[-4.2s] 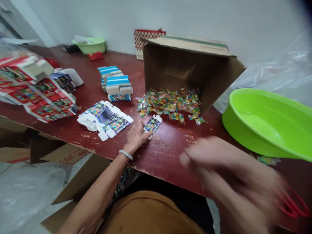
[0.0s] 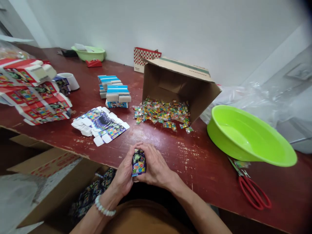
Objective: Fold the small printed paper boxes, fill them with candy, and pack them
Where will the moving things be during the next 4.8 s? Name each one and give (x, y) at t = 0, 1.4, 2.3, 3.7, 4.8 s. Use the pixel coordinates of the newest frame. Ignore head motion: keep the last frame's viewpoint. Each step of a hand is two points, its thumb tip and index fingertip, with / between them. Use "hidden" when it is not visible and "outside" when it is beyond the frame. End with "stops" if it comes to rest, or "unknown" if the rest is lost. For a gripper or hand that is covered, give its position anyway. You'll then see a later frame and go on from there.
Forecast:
small purple printed paper box: (139, 164) (142, 164) (137, 170) (104, 190) hidden
small purple printed paper box: (113, 133) (113, 133) (113, 133) (113, 133) (132, 162)
left hand: (137, 147)/(143, 146) (150, 171)/(149, 160) (137, 148)/(151, 154) unknown
right hand: (135, 181)/(134, 149) (151, 148)/(146, 146) (142, 158)/(142, 161) (134, 148)/(134, 142) (137, 144)/(137, 143)

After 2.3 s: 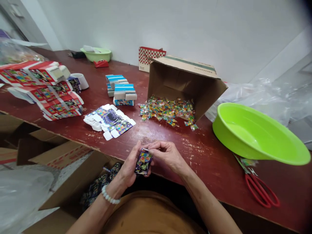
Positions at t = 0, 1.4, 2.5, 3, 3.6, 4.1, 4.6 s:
small purple printed paper box: (143, 162) (114, 179) hidden hidden hidden hidden hidden
small purple printed paper box: (120, 129) (120, 129) (140, 153) (141, 153) (141, 170) (145, 150) (143, 153)
right hand: (149, 150)/(149, 153) (140, 142)/(140, 137) (144, 137)/(143, 137) (146, 152)/(144, 144) (147, 166)/(148, 161) (149, 147)/(152, 155) (149, 147)/(148, 144)

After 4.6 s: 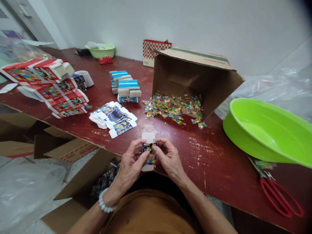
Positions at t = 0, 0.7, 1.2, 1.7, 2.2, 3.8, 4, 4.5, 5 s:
small purple printed paper box: (149, 153) (147, 166) (148, 160) (148, 164) (152, 185) (143, 170) stops
left hand: (151, 152)/(147, 142) (147, 146)/(156, 148) (147, 144)/(157, 152) (150, 145)/(155, 145) (155, 185)/(153, 170) (146, 156)/(152, 158) (147, 154)/(152, 161) (148, 154)/(151, 153) (144, 149)/(152, 148)
right hand: (154, 147)/(154, 143) (154, 152)/(151, 152) (151, 146)/(152, 149) (151, 153)/(148, 153) (201, 123)/(203, 124) (147, 163)/(150, 151) (151, 163)/(149, 155) (152, 159)/(149, 152) (151, 162)/(147, 163)

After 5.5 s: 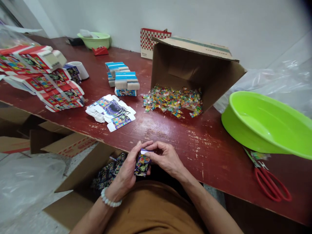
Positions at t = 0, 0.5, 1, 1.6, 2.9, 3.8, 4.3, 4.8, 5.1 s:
small purple printed paper box: (142, 164) (140, 165) (109, 172) hidden hidden hidden hidden hidden hidden
small purple printed paper box: (121, 120) (121, 120) (121, 120) (124, 123) (139, 144) (136, 153) (137, 152) (138, 146) (145, 145)
left hand: (142, 143)/(152, 142) (143, 143)/(152, 144) (108, 155)/(110, 150) (113, 130)/(104, 122) (143, 145)/(132, 131) (133, 135)/(145, 139) (136, 134)/(144, 134) (138, 130)/(146, 131) (146, 136)/(144, 130)
right hand: (145, 153)/(145, 153) (143, 155)/(143, 158) (137, 133)/(137, 129) (134, 117)/(136, 119) (143, 136)/(145, 129) (139, 138)/(140, 139) (141, 139)/(144, 143) (142, 136)/(138, 138) (158, 121)/(156, 116)

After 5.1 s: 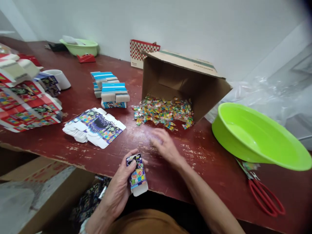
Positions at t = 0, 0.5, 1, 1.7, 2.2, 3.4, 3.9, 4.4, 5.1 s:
small purple printed paper box: (137, 174) (120, 229) (133, 189) (130, 195) (128, 197) hidden hidden hidden hidden
small purple printed paper box: (111, 133) (111, 133) (111, 133) (111, 133) (111, 133) (112, 136) (132, 187) (130, 192) (130, 177)
small colorful candy packet: hidden (170, 127) (138, 164) hidden hidden hidden hidden hidden hidden
left hand: (138, 161)/(136, 151) outside/(120, 222) (139, 187)/(140, 171) (133, 170)/(140, 172) (127, 165)/(144, 164) (107, 146)/(95, 137) (131, 196)/(146, 178) (144, 197)/(146, 189) (147, 174)/(142, 168)
right hand: (150, 139)/(148, 132) (168, 128)/(166, 127) (138, 163)/(140, 160) (139, 180)/(138, 180) (135, 182)/(135, 184) (125, 128)/(126, 129) (131, 154)/(131, 154) (137, 161)/(134, 157) (141, 163)/(139, 168)

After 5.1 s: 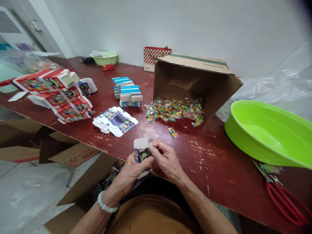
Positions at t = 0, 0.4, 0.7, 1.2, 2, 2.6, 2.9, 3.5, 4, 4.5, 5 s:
small purple printed paper box: (142, 156) (149, 156) (148, 164) (146, 166) (148, 162) (151, 153) (140, 148) (150, 155) (150, 162) stops
small colorful candy packet: (173, 132) (173, 132) (173, 132) (173, 132) (173, 132) (173, 132) (172, 133) (161, 142) (153, 149) (152, 154) hidden
left hand: (155, 157)/(152, 154) (150, 157)/(143, 145) (147, 152)/(147, 153) (145, 147)/(153, 149) (145, 147)/(154, 146) (154, 149)/(154, 142) (146, 146)/(138, 135) (151, 162)/(149, 149) (154, 154)/(157, 146) (149, 149)/(156, 154) (153, 153)/(156, 151)
right hand: (150, 146)/(149, 152) (154, 148)/(154, 142) (152, 150)/(154, 148) (150, 153)/(150, 155) (150, 149)/(152, 152) (153, 139)/(151, 138) (171, 133)/(173, 132) (157, 145)/(159, 138) (156, 146)/(154, 135) (155, 151)/(153, 145) (152, 154)/(152, 151)

